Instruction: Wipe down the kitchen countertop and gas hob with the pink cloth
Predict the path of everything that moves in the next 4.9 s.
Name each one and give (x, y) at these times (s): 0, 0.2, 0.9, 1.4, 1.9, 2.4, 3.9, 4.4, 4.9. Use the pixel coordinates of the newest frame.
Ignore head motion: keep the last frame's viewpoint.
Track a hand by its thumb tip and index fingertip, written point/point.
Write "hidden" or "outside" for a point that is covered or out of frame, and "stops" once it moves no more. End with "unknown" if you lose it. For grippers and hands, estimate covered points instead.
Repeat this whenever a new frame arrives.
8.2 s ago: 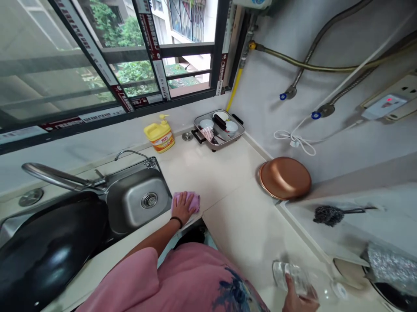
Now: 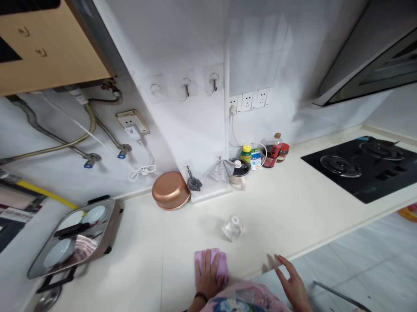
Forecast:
pink cloth: (211, 266) (211, 263) (211, 211) (212, 256) (201, 247) (191, 214) (185, 214) (193, 247) (200, 273)
left hand: (220, 277)/(217, 256) (220, 274)/(217, 253) (218, 214)/(214, 205) (221, 266)/(217, 247) (209, 253)/(205, 238) (199, 214)/(192, 207) (193, 211)/(185, 207) (202, 250)/(196, 238) (210, 278)/(203, 259)
right hand: (277, 269)/(277, 259) (281, 273)/(281, 263) outside/(314, 306) (293, 285)/(291, 276) (297, 284)/(297, 275) (307, 309)/(308, 301) (303, 306)/(304, 300) (287, 286)/(286, 278) (273, 260)/(276, 243)

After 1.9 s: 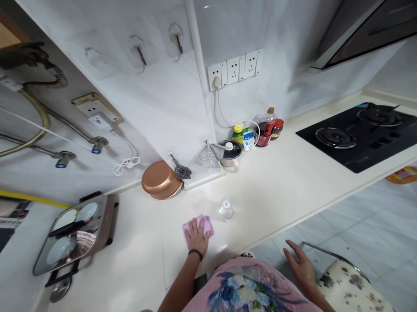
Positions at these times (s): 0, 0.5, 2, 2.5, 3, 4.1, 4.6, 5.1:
pink cloth: (198, 229) (186, 201) (180, 201) (191, 230) (199, 251) (175, 235) (181, 262) (185, 209)
left hand: (206, 233)/(202, 221) (194, 200)/(188, 194) (188, 198)/(180, 194) (200, 232)/(193, 221) (209, 254)/(202, 239) (184, 239)/(177, 227) (192, 265)/(185, 250) (195, 210)/(187, 202)
right hand: (287, 252)/(288, 243) (295, 270)/(296, 264) (292, 269)/(293, 263) (278, 254)/(278, 247) (266, 234)/(269, 219) (261, 220)/(264, 208) stops

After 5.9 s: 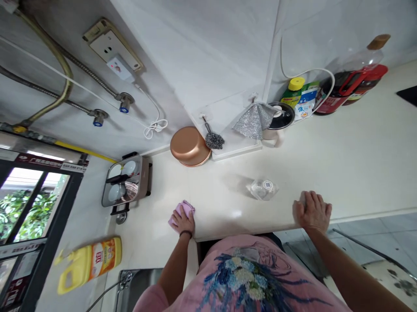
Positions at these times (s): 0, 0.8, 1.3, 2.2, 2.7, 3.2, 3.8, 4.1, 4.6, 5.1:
pink cloth: (182, 215) (229, 192) (181, 189) (233, 203) (194, 227) (250, 215) (187, 210) (214, 187) (228, 176) (201, 176)
left hand: (189, 212)/(180, 208) (239, 201)/(236, 186) (188, 187)/(181, 182) (244, 211)/(239, 196) (204, 232)/(197, 220) (264, 230)/(263, 212) (193, 206)/(184, 203) (225, 189)/(217, 180) (239, 181)/(236, 169) (209, 175)/(203, 169)
right hand: (300, 203)/(307, 193) (299, 203)/(307, 192) (300, 203)/(307, 192) (298, 204)/(300, 191) stops

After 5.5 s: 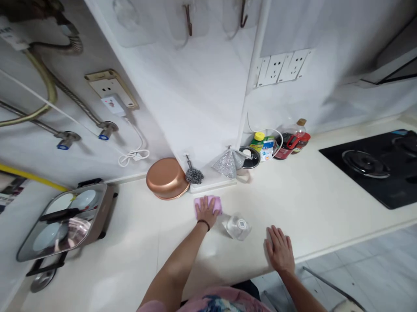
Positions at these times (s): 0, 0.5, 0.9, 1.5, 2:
pink cloth: (208, 206) (209, 203) (162, 226) (218, 256) (148, 265)
left hand: (217, 211)/(213, 200) (218, 209)/(215, 197) (172, 227)/(166, 219) (230, 269)/(225, 245) (160, 261)/(151, 252)

